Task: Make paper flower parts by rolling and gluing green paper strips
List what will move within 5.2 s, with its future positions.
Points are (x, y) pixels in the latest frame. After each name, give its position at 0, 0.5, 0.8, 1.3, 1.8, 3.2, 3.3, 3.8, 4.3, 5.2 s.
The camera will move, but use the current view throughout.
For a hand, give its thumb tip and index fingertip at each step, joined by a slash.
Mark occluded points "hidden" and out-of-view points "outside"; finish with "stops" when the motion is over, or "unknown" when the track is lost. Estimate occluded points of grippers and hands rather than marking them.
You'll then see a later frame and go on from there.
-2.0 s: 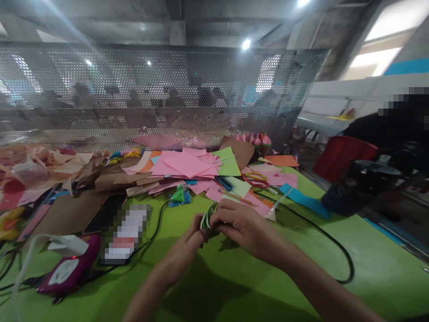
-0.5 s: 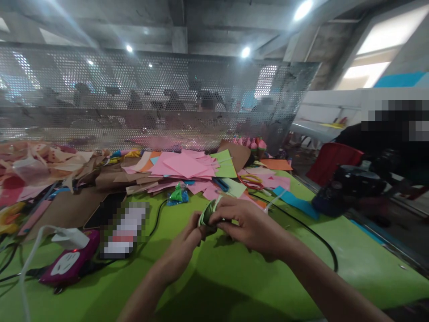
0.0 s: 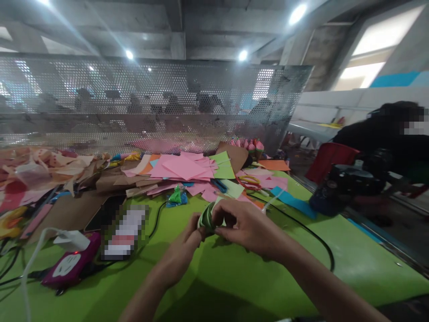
rolled green paper petals: (207, 219) (209, 220) (210, 220) (213, 221) (215, 223) (214, 222) (214, 221) (218, 222) stops
left hand: (204, 226)/(209, 220) (207, 226)/(211, 223) (209, 226)/(213, 221) (212, 228)/(214, 219) (211, 230)/(212, 235) (212, 232)/(213, 233) (212, 231)/(214, 231) (217, 231)/(219, 228) (219, 232)/(221, 232) (221, 233)/(223, 230)
right hand: (221, 227)/(216, 225) (221, 227)/(219, 231) (222, 226)/(220, 230) (224, 228)/(223, 233) (225, 227)/(224, 233) (224, 230)/(224, 237) (226, 231)/(225, 237) (228, 234)/(228, 239) (234, 235)/(233, 243) (235, 239)/(232, 244)

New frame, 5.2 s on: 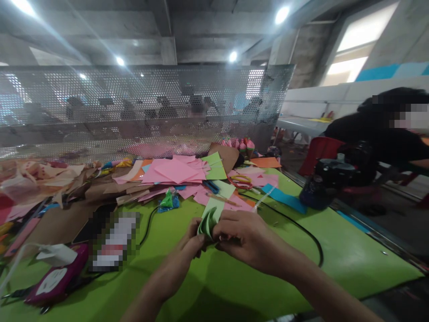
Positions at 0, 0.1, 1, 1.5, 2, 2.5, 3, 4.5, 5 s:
right hand: (220, 240)/(217, 245) (221, 240)/(218, 244) (221, 246)/(214, 238) (215, 239)/(212, 243) (214, 238)/(212, 242) (216, 236)/(214, 242) (218, 242)/(215, 248) (224, 243)/(218, 245) (229, 243)/(224, 245)

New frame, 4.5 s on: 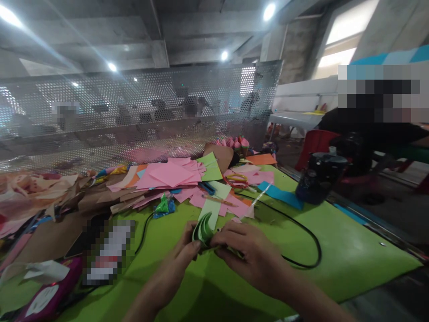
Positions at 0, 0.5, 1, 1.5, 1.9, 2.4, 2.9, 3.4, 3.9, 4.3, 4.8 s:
rolled green paper petals: (203, 231) (204, 230) (186, 222) (180, 204) (178, 208) (178, 208) stops
yellow pencil: (220, 201) (220, 201) (220, 201) (221, 200) (218, 190) (200, 180) (196, 192) (206, 200) (203, 197) (200, 189) (203, 198)
left hand: (200, 240)/(202, 230) (201, 236)/(203, 227) (183, 228)/(182, 219) (179, 211)/(178, 206) (177, 213)/(177, 207) (174, 213)/(178, 209) (176, 214)/(180, 210) (176, 214)/(179, 210) (176, 212)/(180, 209) (178, 214)/(183, 211) (178, 215)/(183, 211)
right hand: (217, 248)/(211, 250) (221, 247)/(217, 249) (251, 218)/(262, 232) (225, 200)/(227, 201) (226, 198)/(211, 189) (209, 178)/(206, 185) (200, 192)/(197, 203) (202, 188)/(198, 186) (203, 196)/(201, 195) (191, 200)/(194, 204) (193, 205)/(194, 212)

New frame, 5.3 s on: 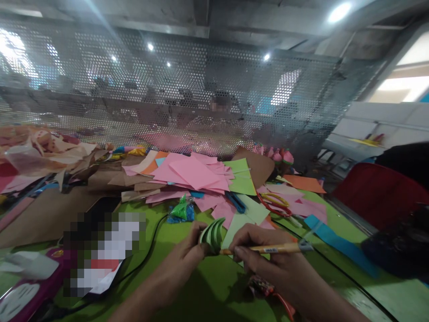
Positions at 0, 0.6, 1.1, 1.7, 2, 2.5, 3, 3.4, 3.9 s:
yellow pencil: (266, 250) (277, 249) (240, 264) (235, 277) (236, 275) (232, 275) (234, 284) (236, 286) (237, 286)
right hand: (235, 244)/(234, 256) (247, 242)/(244, 258) (230, 254)/(216, 252) (228, 253)/(217, 256) (226, 252)/(218, 258) (225, 254)/(219, 260) (229, 257)/(222, 264) (233, 258)/(224, 265) (238, 262)/(227, 267)

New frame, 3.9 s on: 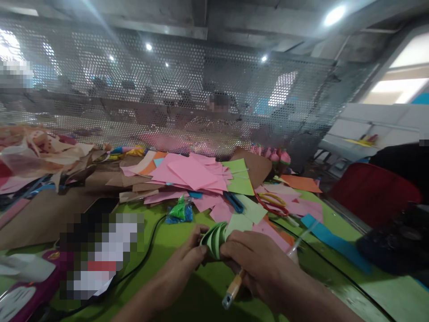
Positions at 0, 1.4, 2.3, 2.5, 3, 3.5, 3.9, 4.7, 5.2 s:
rolled green paper petals: (214, 241) (210, 237) (212, 238) (210, 237) (208, 234) stops
yellow pencil: (235, 285) (251, 264) (228, 274) (229, 273) (244, 271) (231, 279) (230, 285) (237, 276) (250, 250)
left hand: (207, 247)/(214, 238) (207, 244)/(214, 237) (212, 247)/(216, 241) (207, 246)/(212, 240) (205, 243)/(210, 237) (205, 244)/(211, 237) (206, 245)/(212, 236) (202, 240)/(209, 229) (205, 241)/(209, 232)
right hand: (236, 261)/(225, 266) (233, 254)/(219, 253) (224, 252)/(219, 258) (224, 253)/(219, 258) (228, 251)/(221, 256) (223, 253)/(216, 258) (225, 260)/(216, 260) (224, 259)/(214, 255) (225, 247)/(225, 250)

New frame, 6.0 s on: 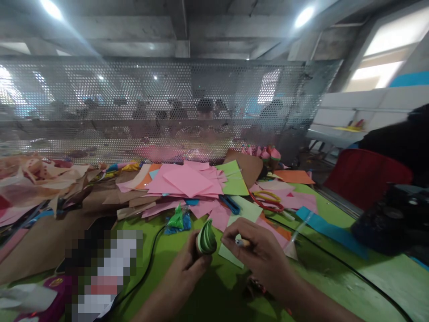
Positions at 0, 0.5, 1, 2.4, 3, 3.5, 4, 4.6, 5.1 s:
rolled green paper petals: (206, 239) (199, 238) (208, 242) (211, 261) (211, 260) (207, 253) (208, 252) (202, 246) (204, 244)
yellow pencil: (244, 241) (245, 250) (235, 257) (240, 239) (235, 238) (239, 234) (229, 238) (233, 262) (221, 276)
left hand: (210, 254)/(212, 239) (213, 249)/(200, 231) (214, 253)/(215, 242) (222, 282)/(214, 240) (223, 277)/(216, 260) (204, 253)/(201, 238) unknown
right hand: (226, 240)/(226, 245) (225, 246)/(222, 248) (225, 251)/(223, 256) (218, 260)/(210, 249) (214, 242)/(219, 246) (216, 244)/(214, 233) (218, 260)/(211, 240) (224, 261)/(211, 263) (224, 265)/(215, 272)

